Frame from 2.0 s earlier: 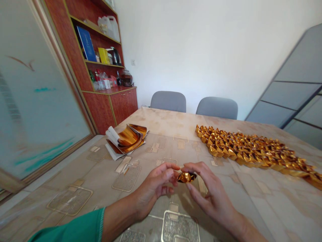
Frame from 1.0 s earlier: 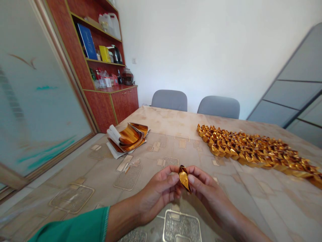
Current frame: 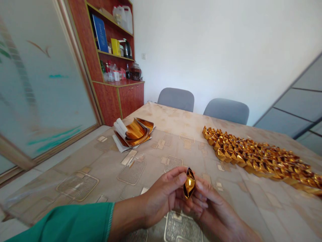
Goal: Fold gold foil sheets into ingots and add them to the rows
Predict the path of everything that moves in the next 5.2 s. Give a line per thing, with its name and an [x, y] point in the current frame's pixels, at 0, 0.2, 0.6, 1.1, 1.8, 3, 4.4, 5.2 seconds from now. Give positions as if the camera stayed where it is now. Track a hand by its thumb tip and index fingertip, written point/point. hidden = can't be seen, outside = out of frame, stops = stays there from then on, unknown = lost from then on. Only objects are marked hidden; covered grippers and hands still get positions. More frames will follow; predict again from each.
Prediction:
gold foil ingot: [189, 184] [190, 181] [194, 185] [194, 188] [190, 187] [186, 184] [184, 171] [192, 167]
left hand: [187, 174]/[193, 176] [186, 175]/[192, 174] [191, 186]/[190, 175] [190, 183]/[188, 176] [190, 181]/[188, 176] [187, 177]/[192, 175] [185, 171]/[187, 164] [183, 169]/[182, 161]
right hand: [198, 182]/[198, 194] [199, 181]/[201, 195] [199, 181]/[195, 189] [199, 184]/[194, 195] [197, 187]/[191, 189] [194, 185]/[189, 186] [195, 178]/[187, 171] [198, 174]/[195, 170]

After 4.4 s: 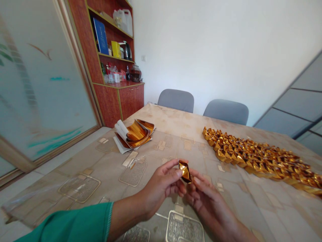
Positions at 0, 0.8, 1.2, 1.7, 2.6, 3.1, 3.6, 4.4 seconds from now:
gold foil ingot: [185, 172] [193, 168] [273, 179] outside hidden hidden hidden hidden
gold foil sheet with white back: [135, 132] [135, 132] [135, 132] [135, 132] [135, 128] [136, 132] [136, 130] [151, 129]
left hand: [186, 171]/[187, 165] [183, 170]/[183, 162] [182, 175]/[184, 169] [181, 174]/[181, 170] [150, 139]/[157, 137] [131, 138]/[135, 139] [131, 134]/[133, 142] [150, 140]/[155, 142]
right hand: [196, 179]/[187, 172] [199, 174]/[196, 171] [278, 184]/[274, 183] outside [246, 163]/[242, 160] [202, 168]/[198, 168] [205, 168]/[201, 168] [209, 163]/[199, 161]

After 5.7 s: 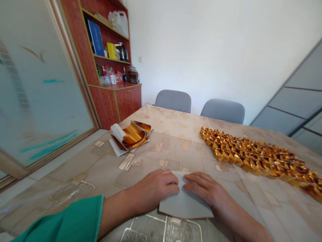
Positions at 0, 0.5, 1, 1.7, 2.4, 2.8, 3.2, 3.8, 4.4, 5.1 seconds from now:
gold foil sheet with white back: [184, 198] [184, 183] [180, 182] [180, 182] [183, 181] [184, 181] [183, 183] [177, 184] [182, 180] [183, 183]
left hand: [175, 195]/[176, 196] [172, 194]/[170, 194] [166, 184]/[175, 171] [170, 184]/[176, 181] [179, 197]/[189, 195] [178, 195]/[191, 195] [175, 197]/[185, 195] [164, 196]/[164, 197] [172, 188]/[171, 191] [173, 191]/[168, 194]
right hand: [196, 201]/[183, 195] [203, 194]/[197, 198] [194, 183]/[198, 190] [194, 181]/[198, 187] [195, 179]/[195, 173] [191, 185]/[191, 186] [191, 186]/[190, 188] [191, 188]/[188, 189] [182, 188]/[185, 194] [208, 179]/[207, 186]

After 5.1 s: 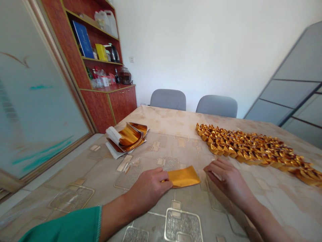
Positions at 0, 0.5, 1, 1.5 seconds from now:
gold foil sheet with white back: [180, 178] [182, 184] [183, 182] [185, 182]
left hand: [172, 187]/[168, 191] [169, 196]/[172, 194] [170, 189]/[170, 189] [168, 186]/[167, 187]
right hand: [204, 173]/[204, 179] [187, 194]/[185, 201] [184, 194]/[188, 202] [184, 189]/[186, 195]

